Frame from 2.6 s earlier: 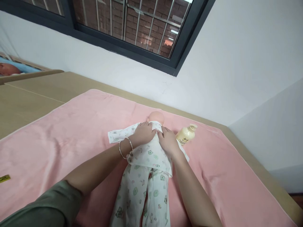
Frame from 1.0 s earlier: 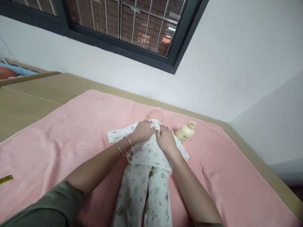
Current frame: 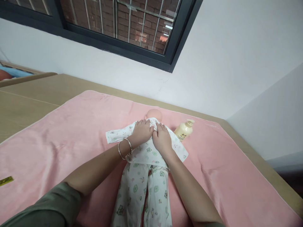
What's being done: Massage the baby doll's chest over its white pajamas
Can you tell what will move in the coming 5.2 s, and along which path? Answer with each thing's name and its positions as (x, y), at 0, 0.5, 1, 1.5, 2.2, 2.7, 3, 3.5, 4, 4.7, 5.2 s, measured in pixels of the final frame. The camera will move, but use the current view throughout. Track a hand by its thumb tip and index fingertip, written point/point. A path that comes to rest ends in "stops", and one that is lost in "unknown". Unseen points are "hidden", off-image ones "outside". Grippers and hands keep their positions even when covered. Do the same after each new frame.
left hand: (152, 126)/(149, 124) (152, 126)/(149, 124) (154, 130)/(152, 123) (154, 131)/(153, 125) (154, 131)/(153, 125) (152, 128)/(148, 125) (151, 127)/(149, 127) (152, 126)/(150, 124) (147, 123)/(150, 121) (158, 124)/(159, 117) (177, 112)/(180, 116)
right hand: (155, 130)/(156, 123) (155, 130)/(156, 123) (159, 127)/(158, 122) (158, 127)/(158, 122) (160, 125)/(159, 124) (156, 127)/(157, 122) (155, 129)/(158, 123) (160, 126)/(157, 119) (155, 128)/(157, 119) (167, 124)/(166, 114) (186, 124)/(182, 119)

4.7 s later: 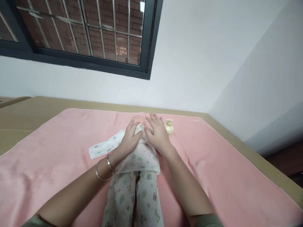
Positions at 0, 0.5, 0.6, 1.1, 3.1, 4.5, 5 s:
left hand: (139, 128)/(139, 122) (154, 114)/(160, 117) (155, 114)/(162, 116) (138, 124)/(145, 124) unknown
right hand: (146, 127)/(144, 117) (164, 123)/(161, 119) (165, 122)/(162, 121) (163, 120)/(163, 117) (94, 187)/(95, 148) (136, 132)/(137, 125) (134, 135)/(135, 127)

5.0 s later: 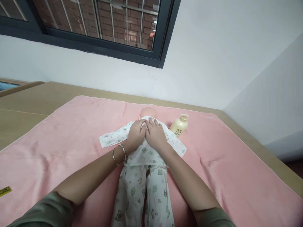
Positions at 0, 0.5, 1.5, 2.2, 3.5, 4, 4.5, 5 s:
left hand: (144, 124)/(147, 121) (145, 125)/(144, 121) (148, 132)/(146, 124) (146, 126)/(145, 121) (147, 128)/(147, 123) (147, 128)/(143, 121) (146, 125)/(143, 120) (146, 125)/(144, 120)
right hand: (145, 128)/(146, 121) (148, 129)/(150, 122) (152, 124)/(154, 120) (150, 125)/(151, 119) (151, 124)/(153, 121) (151, 124)/(153, 123) (150, 127)/(152, 124) (150, 124)/(152, 120)

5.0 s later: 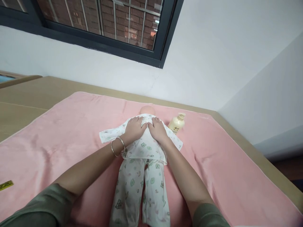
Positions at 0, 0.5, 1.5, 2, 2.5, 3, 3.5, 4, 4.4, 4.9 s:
left hand: (145, 122)/(143, 118) (145, 122)/(143, 120) (146, 127)/(147, 121) (146, 125)/(145, 123) (144, 122)/(143, 124) (145, 124)/(144, 124) (143, 121)/(143, 118) (141, 119)/(143, 115) (143, 119)/(144, 118) (146, 116)/(150, 114)
right hand: (149, 122)/(151, 118) (149, 122)/(152, 117) (150, 122)/(150, 119) (149, 123)/(150, 120) (150, 125)/(149, 128) (150, 123)/(152, 120) (152, 121)/(152, 120) (147, 123)/(146, 116) (149, 122)/(148, 114) (164, 119)/(157, 108)

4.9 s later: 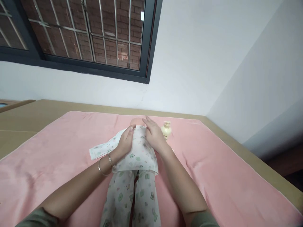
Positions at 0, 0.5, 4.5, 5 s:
left hand: (132, 128)/(136, 126) (151, 115)/(158, 116) (87, 165)/(108, 137) unknown
right hand: (148, 129)/(142, 119) (171, 124)/(166, 119) unknown

